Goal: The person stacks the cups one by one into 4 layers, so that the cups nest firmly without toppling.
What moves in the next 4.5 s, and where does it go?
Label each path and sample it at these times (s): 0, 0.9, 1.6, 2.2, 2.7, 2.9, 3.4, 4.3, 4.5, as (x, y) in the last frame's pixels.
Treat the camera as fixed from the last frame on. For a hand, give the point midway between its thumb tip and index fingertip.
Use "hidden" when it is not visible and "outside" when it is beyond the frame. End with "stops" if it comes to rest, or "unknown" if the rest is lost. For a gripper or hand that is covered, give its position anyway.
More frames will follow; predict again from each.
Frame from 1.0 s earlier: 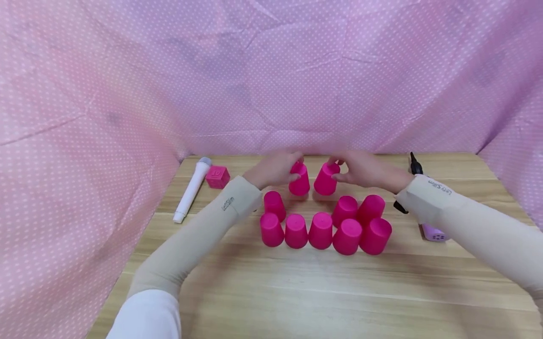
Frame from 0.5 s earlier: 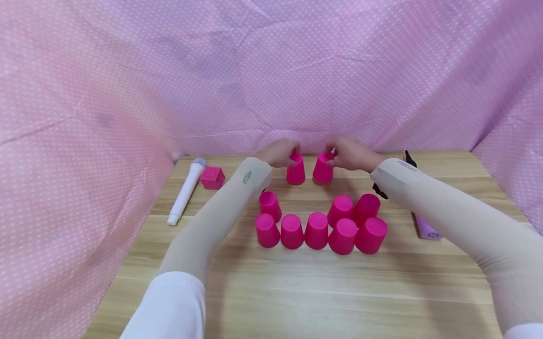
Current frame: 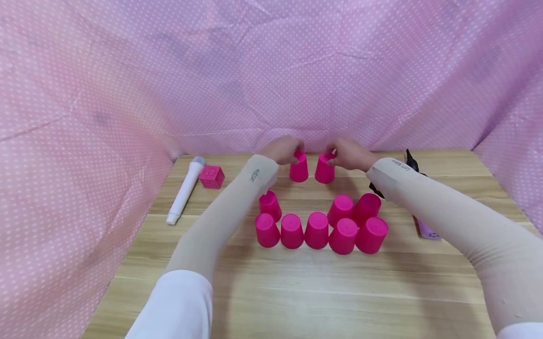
left hand: (298, 159) (299, 159) (290, 161) (266, 196) (263, 203) stops
right hand: (327, 160) (327, 160) (332, 172) (344, 202) (345, 208) stops

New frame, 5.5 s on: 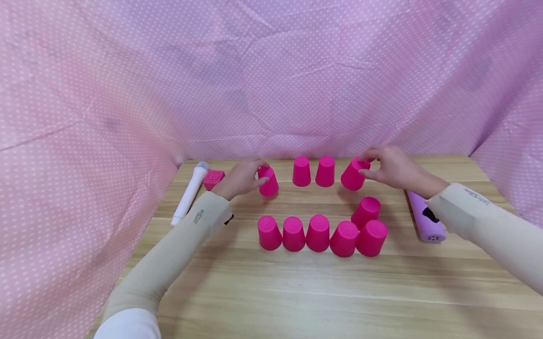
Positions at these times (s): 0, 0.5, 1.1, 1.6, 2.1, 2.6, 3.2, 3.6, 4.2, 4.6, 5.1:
pink plastic cup: (268, 182) (272, 177) (273, 173) stops
left hand: (266, 175) (270, 170) (271, 165) (272, 166) (273, 165) (274, 165) (274, 163) (269, 185) (268, 224) (268, 227) (268, 229)
right hand: (360, 170) (357, 167) (354, 165) (355, 164) (354, 165) (355, 164) (361, 162) (362, 182) (368, 206) stops

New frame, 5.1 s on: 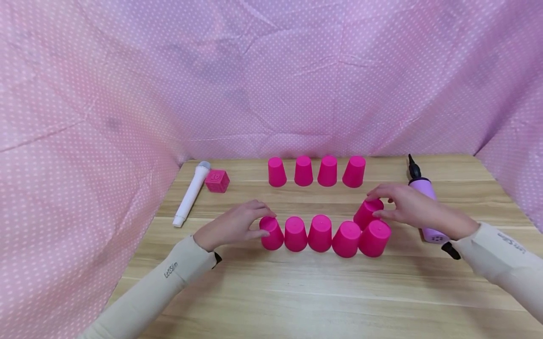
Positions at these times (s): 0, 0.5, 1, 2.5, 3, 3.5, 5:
pink plastic cup: (271, 234) (271, 234) (271, 234) (266, 208) (267, 187) (275, 158) (289, 150)
pink plastic cup: (367, 212) (367, 212) (367, 212) (365, 201) (363, 174) (354, 150) (345, 150)
left hand: (269, 230) (268, 230) (268, 230) (262, 204) (263, 181) (271, 152) (289, 140)
right hand: (371, 210) (371, 211) (371, 210) (370, 196) (369, 168) (358, 144) (345, 142)

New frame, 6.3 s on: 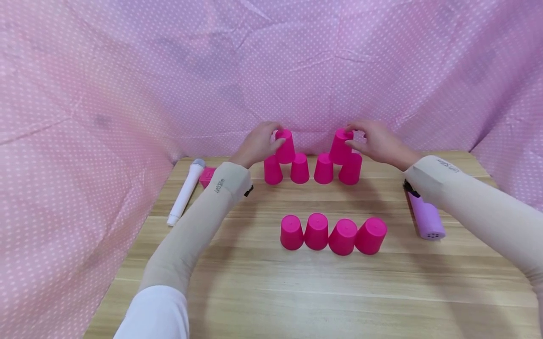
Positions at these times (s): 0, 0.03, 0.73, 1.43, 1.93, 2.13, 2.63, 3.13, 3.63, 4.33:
left hand: (282, 136) (282, 135) (278, 175) (287, 225) (289, 232) stops
right hand: (346, 138) (347, 138) (343, 181) (322, 228) (320, 231) (320, 231) (319, 232) (318, 232) (317, 232) (319, 226)

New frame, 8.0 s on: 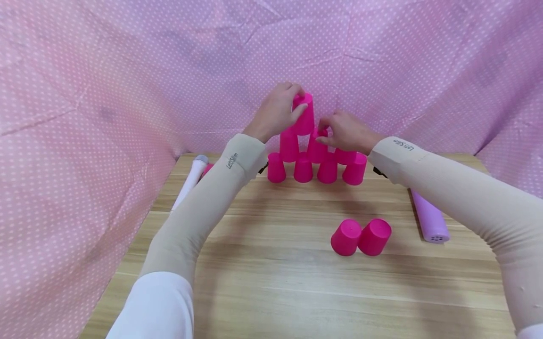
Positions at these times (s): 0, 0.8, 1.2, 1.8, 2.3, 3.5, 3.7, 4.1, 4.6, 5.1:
pink plastic cup: (345, 237) (345, 237) (345, 237) (345, 237) (345, 237) (347, 239) (348, 240) (344, 229) (326, 199) (312, 168)
pink plastic cup: (374, 237) (374, 237) (374, 237) (374, 237) (374, 237) (375, 239) (374, 239) (373, 230) (369, 204) (363, 163)
left hand: (304, 101) (305, 103) (305, 102) (307, 121) (343, 212) (352, 242) (353, 242) (349, 228) (327, 197) (312, 162)
right hand: (318, 138) (318, 139) (319, 137) (340, 146) (376, 214) (382, 241) (382, 240) (382, 226) (378, 203) (373, 158)

